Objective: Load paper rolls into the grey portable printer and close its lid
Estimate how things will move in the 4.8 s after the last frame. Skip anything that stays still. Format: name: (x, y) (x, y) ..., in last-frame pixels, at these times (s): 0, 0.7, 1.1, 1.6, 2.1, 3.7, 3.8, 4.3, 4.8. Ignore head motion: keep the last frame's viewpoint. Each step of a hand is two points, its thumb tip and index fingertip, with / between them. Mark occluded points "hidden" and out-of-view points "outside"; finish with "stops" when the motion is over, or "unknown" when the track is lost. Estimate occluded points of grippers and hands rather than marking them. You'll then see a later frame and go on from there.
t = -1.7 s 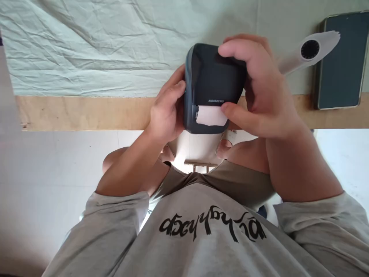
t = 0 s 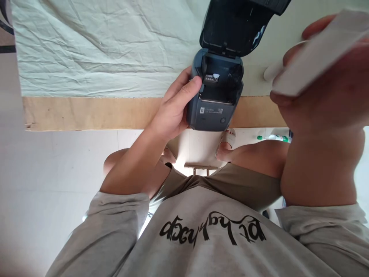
grey portable printer: (215, 88) (219, 86) (222, 85) (221, 87) (220, 87) (223, 88) (221, 89) (221, 89) (217, 86)
thin paper roll with wide black core: (271, 72) (271, 72) (292, 58) (285, 67) (270, 65) (222, 106) (222, 113) (219, 115) (213, 110)
left hand: (201, 73)/(211, 73) (205, 68)/(216, 70) (210, 67)/(222, 71) (207, 68)/(217, 71) (213, 82)/(216, 68) (219, 110)/(203, 48) (217, 111)/(204, 50) (214, 91)/(217, 72) (187, 61)/(213, 72)
right hand: (332, 45)/(297, 49) (317, 71)/(325, 47) (269, 76)/(287, 41) (275, 85)/(275, 63) (260, 88)/(281, 53) (326, 36)/(303, 3) (281, 70)/(274, 49) (226, 99)/(241, 60) (227, 97)/(238, 61)

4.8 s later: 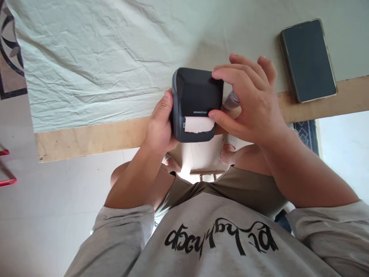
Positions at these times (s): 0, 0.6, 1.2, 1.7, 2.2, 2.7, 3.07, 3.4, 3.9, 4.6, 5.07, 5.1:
thin paper roll with wide black core: (198, 124) (201, 101) (201, 104) (313, 31) (269, 64) (274, 63) stops
thick white paper roll with narrow core: (232, 99) (232, 99) (232, 99) (232, 99) (232, 99) (234, 97) (235, 95) (238, 96) (241, 95) (240, 89) (207, 89) (206, 87)
left hand: (166, 86)/(192, 91) (182, 89)/(195, 89) (183, 92)/(196, 94) (177, 91)/(192, 92) (178, 92)/(194, 92) (180, 91)/(194, 92) (180, 90)/(195, 92) (180, 92)/(193, 90) (180, 91)/(194, 92) (181, 92)/(194, 93) (188, 99)/(188, 86) (188, 100)/(188, 86)
right hand: (208, 112)/(212, 79) (250, 66)/(238, 62) (205, 105)/(205, 95) (315, 27)/(284, 22) (252, 83)/(274, 42) (228, 109)/(230, 92) (231, 109)/(230, 91) (232, 108)/(233, 82) (240, 109)/(232, 84) (241, 104)/(238, 80) (211, 99)/(208, 92) (211, 97)/(206, 93)

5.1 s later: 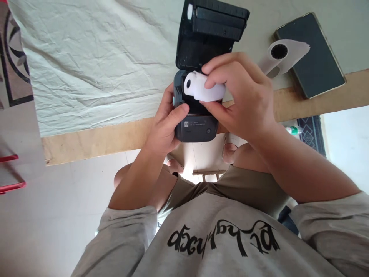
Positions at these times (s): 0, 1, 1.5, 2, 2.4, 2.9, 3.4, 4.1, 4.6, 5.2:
thin paper roll with wide black core: (274, 58) (274, 58) (274, 58) (274, 58) (274, 58) (274, 58) (274, 58) (274, 58) (274, 58) (262, 66)
thick white paper roll with narrow core: (204, 87) (202, 112) (199, 130) (199, 130) (196, 128) (204, 105) (207, 110) (249, 84) (233, 87) (233, 87)
left hand: (187, 100)/(187, 86) (197, 121)/(191, 90) (193, 109)/(192, 98) (174, 100)/(186, 104) (175, 99)/(179, 108) (187, 100)/(196, 95) (192, 105)/(201, 99) (174, 95)/(188, 92) (178, 95)/(189, 91) (180, 95)/(189, 88)
right hand: (210, 96)/(205, 93) (251, 83)/(256, 39) (205, 118)/(208, 76) unknown

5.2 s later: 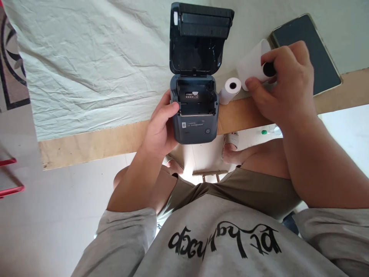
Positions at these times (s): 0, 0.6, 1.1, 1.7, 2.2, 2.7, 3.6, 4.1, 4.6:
grey portable printer: (194, 105) (195, 107) (196, 108) (195, 110) (195, 110) (196, 110) (195, 110) (197, 110) (201, 111)
thin paper roll with wide black core: (258, 68) (256, 76) (258, 80) (209, 99) (196, 95) (196, 101) (196, 112) (199, 114) (202, 131)
left hand: (177, 98)/(186, 91) (180, 100)/(188, 93) (179, 100)/(188, 90) (185, 107)/(187, 92) (188, 109)/(188, 92) (191, 109)/(190, 91) (184, 109)/(182, 85) (199, 125)/(182, 80) (197, 128)/(184, 84)
right hand: (247, 90)/(255, 66) (256, 93)/(253, 56) (242, 92)/(248, 65) (218, 112)/(211, 83) (208, 101)/(203, 103) (210, 90)/(208, 85) (216, 115)/(211, 122) (238, 99)/(235, 79) (245, 95)/(236, 78)

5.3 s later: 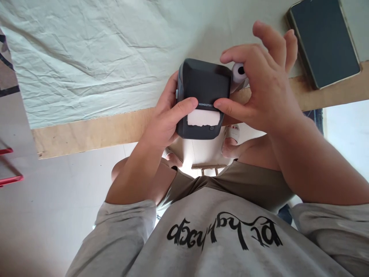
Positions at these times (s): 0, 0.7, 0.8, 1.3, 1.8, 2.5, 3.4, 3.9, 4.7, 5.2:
grey portable printer: (203, 98) (202, 94) (202, 94) (203, 96) (204, 96) (204, 97) (209, 87) (203, 92) (201, 89) (203, 88)
thin paper roll with wide black core: (203, 118) (203, 115) (203, 116) (204, 117) (204, 118) (203, 117) (208, 96) (203, 91) (217, 86) (263, 54)
thick white paper roll with narrow core: (239, 74) (239, 74) (239, 74) (244, 69) (258, 42) (256, 41) stops
left hand: (196, 97)/(198, 77) (195, 92)/(193, 72) (194, 93)/(192, 70) (198, 93)/(197, 68) (198, 92)/(195, 72) (184, 89)/(192, 72) (185, 80)/(195, 66) (189, 78)/(200, 73) (185, 76)/(197, 72) (185, 79)/(196, 73)
right hand: (209, 106)/(219, 67) (323, 34)/(295, 7) (276, 68)/(275, 26) (232, 88)/(239, 48) (250, 70)/(263, 20) (217, 116)/(221, 69) (241, 77)/(244, 48) (213, 80)/(212, 82) (223, 95)/(211, 67) unknown

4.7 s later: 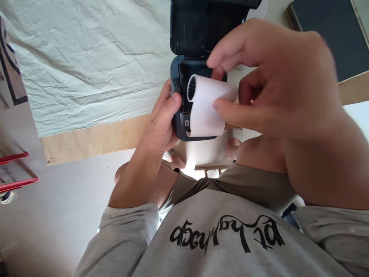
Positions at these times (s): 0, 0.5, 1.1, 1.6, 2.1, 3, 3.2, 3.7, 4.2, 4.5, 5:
thin paper roll with wide black core: (209, 96) (256, 60) outside (306, 22) stops
thick white paper roll with narrow core: (252, 43) (252, 43) (252, 43) (252, 43) (253, 41) (246, 68) (248, 71) (249, 72) (244, 73) (208, 80) (196, 105)
left hand: (177, 85)/(191, 79) (176, 88)/(190, 80) (174, 87)/(189, 82) (175, 90)/(190, 80) (176, 87)/(191, 83) (176, 93)/(189, 80) (174, 94)/(189, 80) (174, 94)/(190, 82) (176, 91)/(189, 81) (176, 97)/(187, 84) (177, 110)/(181, 70)

